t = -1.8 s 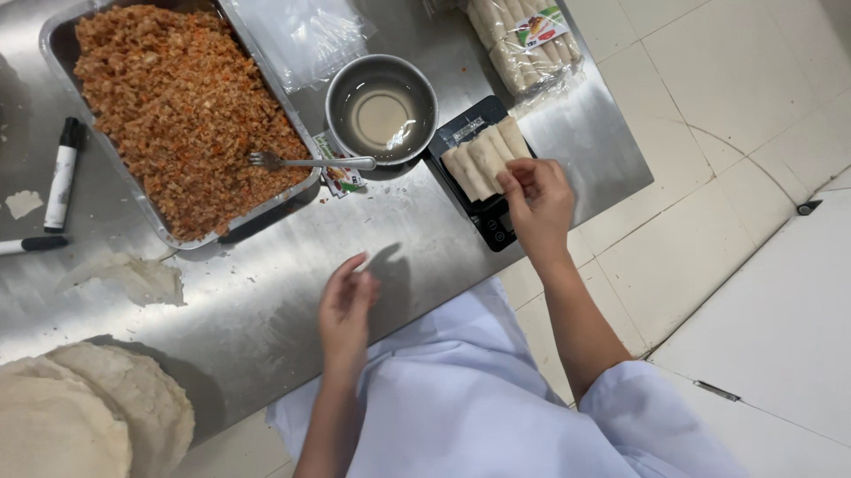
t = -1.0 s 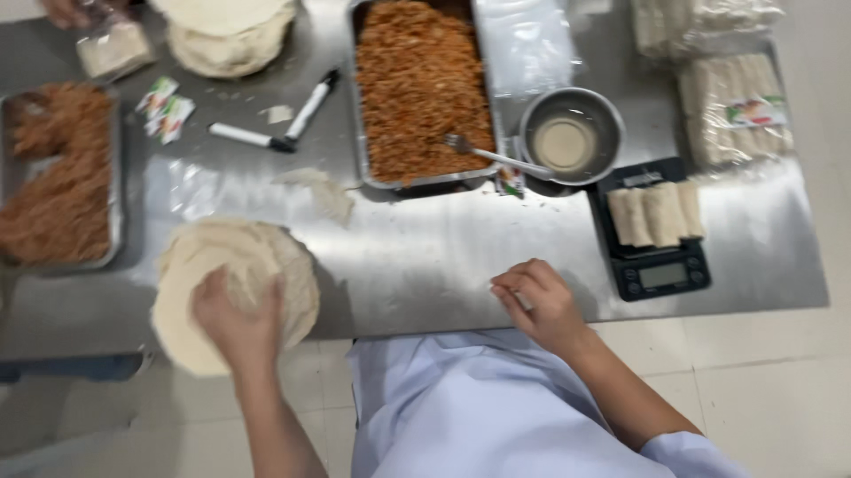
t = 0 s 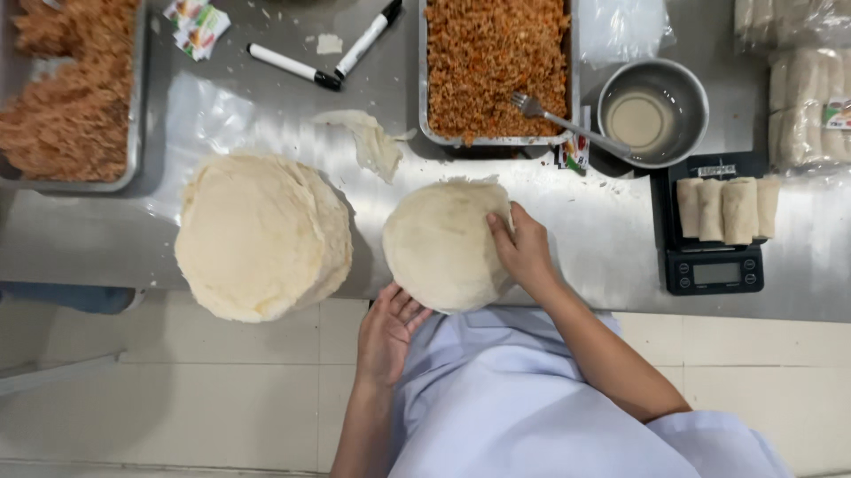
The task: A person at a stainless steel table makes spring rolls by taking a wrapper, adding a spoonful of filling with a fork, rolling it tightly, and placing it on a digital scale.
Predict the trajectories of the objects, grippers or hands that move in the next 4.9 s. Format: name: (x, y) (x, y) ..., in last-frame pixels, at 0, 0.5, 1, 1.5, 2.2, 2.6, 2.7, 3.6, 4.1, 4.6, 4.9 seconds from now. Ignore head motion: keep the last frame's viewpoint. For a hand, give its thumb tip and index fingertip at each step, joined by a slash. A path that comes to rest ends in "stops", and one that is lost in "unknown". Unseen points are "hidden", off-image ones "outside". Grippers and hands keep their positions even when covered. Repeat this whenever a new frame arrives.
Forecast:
metal fork: (569, 125) (569, 125) (569, 125) (569, 125) (569, 125) (569, 125) (569, 125) (569, 125) (568, 124) (543, 95) (531, 16)
small bunch of round wrappers: (448, 246) (454, 243) (451, 245) (449, 249) (458, 256) (464, 251) (452, 263) (254, 226) stops
thin spring roll wrapper: hidden hidden hidden hidden hidden hidden hidden (536, 235) (473, 250) (403, 254) (472, 205)
left hand: (381, 293)/(403, 277) (458, 319)/(411, 287) (433, 315)/(404, 287) (421, 301)/(403, 274) (402, 295)/(402, 283) (404, 280)/(401, 265) (390, 280)/(387, 261) (201, 222)/(165, 204) (425, 221)/(425, 226) (407, 225)/(406, 215) (497, 221)/(485, 217)
right hand: (496, 216)/(499, 221) (463, 310)/(448, 293) (445, 295)/(441, 292) (421, 313)/(437, 287) (450, 274)/(442, 270) (442, 267)/(437, 261) (458, 258)/(453, 250) (583, 189)/(569, 187) (561, 153)/(581, 129) (581, 98)/(574, 96) (573, 22)/(551, 22)

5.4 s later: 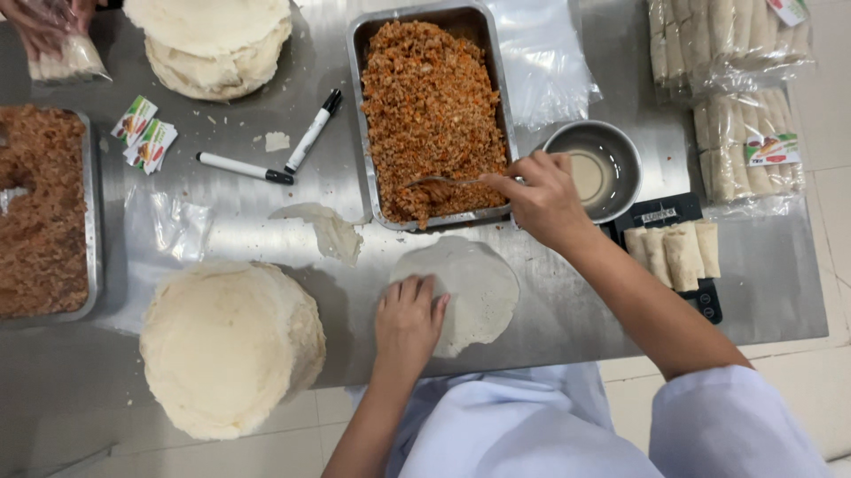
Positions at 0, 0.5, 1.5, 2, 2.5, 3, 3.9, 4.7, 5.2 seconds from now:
metal fork: (468, 182) (462, 209) (473, 202) (476, 193) (477, 298) (500, 305) (511, 309) (519, 202) (519, 202)
thin spring roll wrapper: (456, 295) (440, 297) (440, 297) (440, 297) (440, 297) (440, 297) (440, 300) (446, 299) (443, 307)
left hand: (445, 297)/(432, 282) (415, 314)/(409, 310) (416, 247)/(402, 242) (392, 230)/(391, 221) (406, 329)/(406, 307) (425, 338)/(408, 319) (448, 362)/(439, 352) (415, 310)/(414, 308) (422, 340)/(426, 329)
right hand: (520, 174)/(484, 176) (499, 207)/(476, 207) (501, 201)/(491, 202) (489, 195)/(478, 190) (502, 296)/(493, 295) (534, 305)/(520, 303) (537, 315)/(527, 307) (426, 345)/(426, 329) (457, 316)/(463, 315)

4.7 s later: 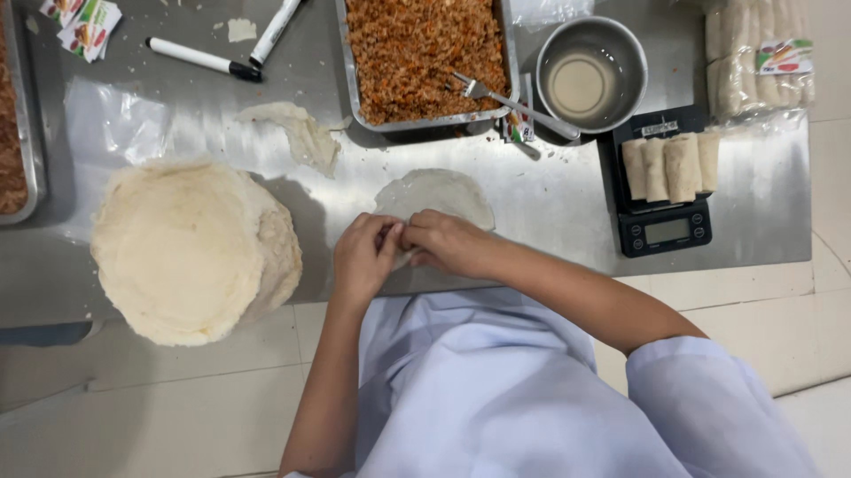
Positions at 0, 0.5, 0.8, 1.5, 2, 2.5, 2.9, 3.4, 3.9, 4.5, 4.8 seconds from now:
thin spring roll wrapper: (432, 216) (429, 224) (425, 226) (420, 218) (416, 213) (411, 201) (417, 214) (461, 231) (447, 226) (426, 230) (423, 229)
left hand: (399, 225)/(397, 225) (405, 255)/(410, 244) (433, 259)/(443, 244) (428, 255)/(430, 250) (413, 232)/(406, 223) (401, 219)/(396, 215) (411, 231)/(418, 213) (463, 224)/(474, 214) (437, 210)/(445, 193) (414, 252)/(415, 238) (419, 244)/(418, 230)
right hand: (410, 263)/(410, 247) (443, 233)/(450, 233) (465, 244)/(470, 236) (432, 255)/(424, 239) (427, 236)/(429, 229) (416, 220)/(410, 214) (419, 228)/(411, 207) (571, 146)/(586, 125) (481, 216)/(460, 213) (439, 232)/(434, 235) (436, 228)/(433, 223)

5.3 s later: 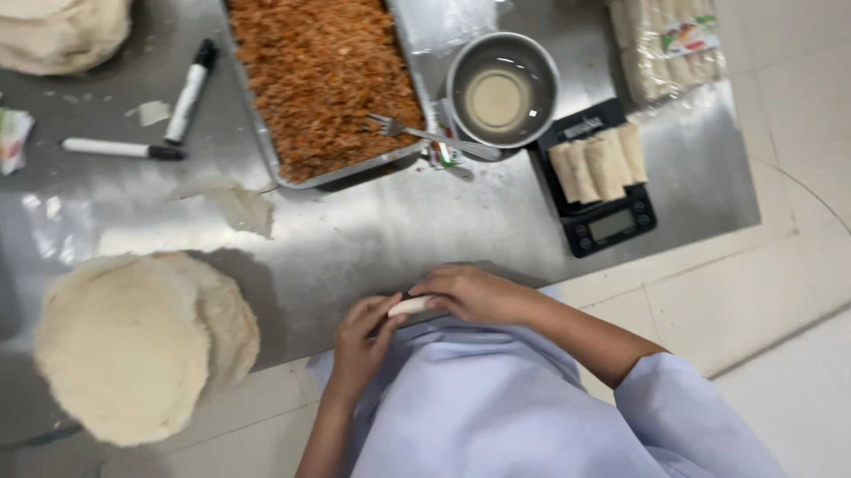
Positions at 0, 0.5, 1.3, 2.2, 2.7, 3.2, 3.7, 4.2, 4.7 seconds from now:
small bunch of round wrappers: (124, 351) (124, 351) (139, 343) (389, 258) (390, 263) (391, 266) (394, 265) (410, 264) (411, 268)
thin spring roll wrapper: (411, 307) (629, 142) (624, 151) stops
left hand: (401, 317)/(399, 294) (425, 266)/(422, 243) (176, 315)/(172, 320) (326, 334)/(338, 313) (375, 326)/(358, 311) (387, 337)/(371, 321) (369, 304)/(345, 285) (363, 322)/(349, 302) (376, 336)/(367, 319)
right hand: (422, 303)/(412, 292) (635, 165)/(645, 145) (347, 295)/(337, 293) (408, 321)/(393, 313) (432, 339)/(419, 277) (423, 342)/(417, 311) (433, 251)/(439, 250) (380, 309)/(370, 303) (383, 339)/(373, 323)

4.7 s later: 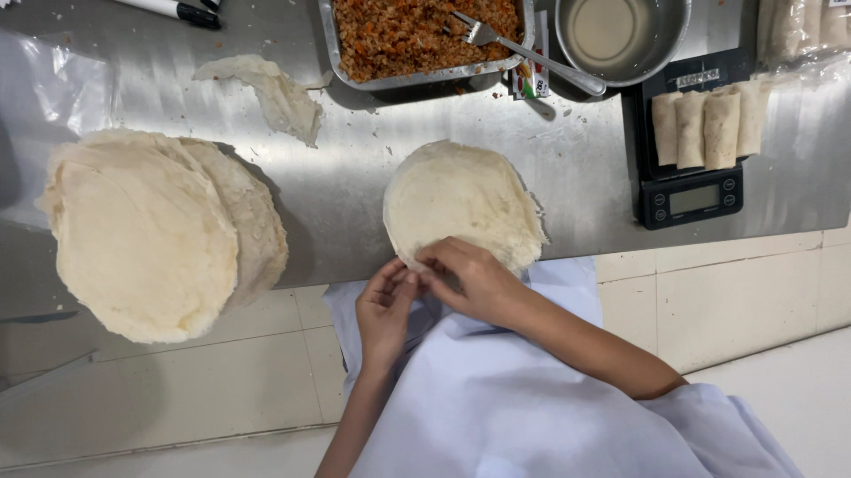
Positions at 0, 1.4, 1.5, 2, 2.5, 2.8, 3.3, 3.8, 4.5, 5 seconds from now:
small bunch of round wrappers: (461, 210) (461, 207) (462, 209) (460, 207) (463, 212) (471, 213) (440, 212) (417, 196) (408, 190) (322, 232)
thin spring roll wrapper: hidden hidden hidden hidden (452, 281) (461, 283) (444, 268) (435, 260) (433, 248) (497, 230)
left hand: (414, 274)/(405, 255) (433, 285)/(416, 257) (427, 282)/(413, 257) (425, 263)/(411, 246) (416, 262)/(413, 263) (425, 275)/(410, 260) (397, 227)/(381, 227) (394, 205)/(378, 203) (374, 198)/(373, 186) (238, 209)/(226, 237)
right hand: (426, 279)/(419, 260) (446, 269)/(445, 266) (450, 267)/(449, 263) (427, 271)/(445, 263) (434, 255)/(427, 228) (461, 228)/(456, 223) (461, 213)/(462, 208) (446, 207)/(448, 194) (451, 196)/(457, 195) (525, 186)/(530, 187)

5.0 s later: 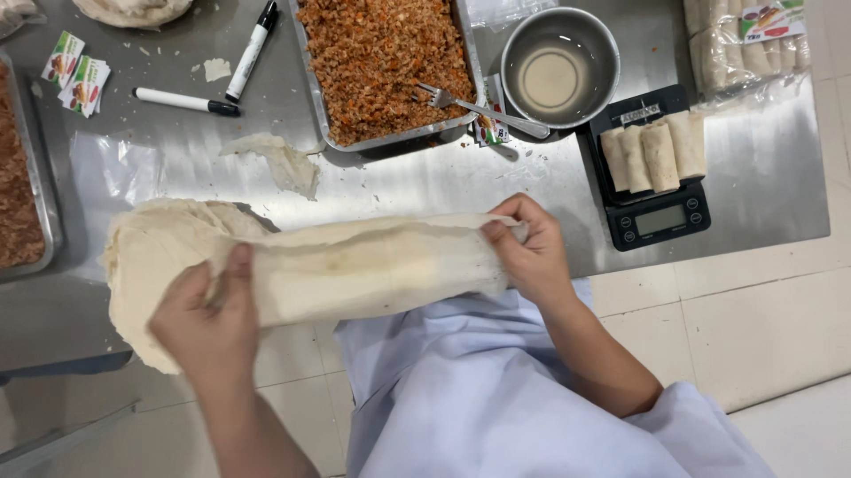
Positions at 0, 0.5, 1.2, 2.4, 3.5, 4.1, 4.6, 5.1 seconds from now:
metal fork: (481, 110) (481, 110) (439, 96) (451, 168) (469, 237) (488, 120) (476, 111) (476, 111)
small bunch of round wrappers: (319, 272) (183, 276) stops
thin spring roll wrapper: (459, 259) (512, 256) (425, 231) (407, 211) (409, 218) (414, 234) (414, 215) (412, 231)
left hand: (244, 255)/(235, 278) (252, 268)/(277, 257) (464, 225)/(447, 221) (446, 300)/(430, 281) (420, 263)/(405, 262) (437, 303)/(434, 296) (400, 232)/(397, 229) (403, 270)/(397, 268)
right hand: (486, 220)/(491, 221) (518, 224)/(507, 199) (477, 99)/(464, 89) (479, 167)/(466, 160) (512, 238)/(496, 238) (520, 136)/(505, 125) (409, 265)/(406, 246) (443, 240)/(443, 238)

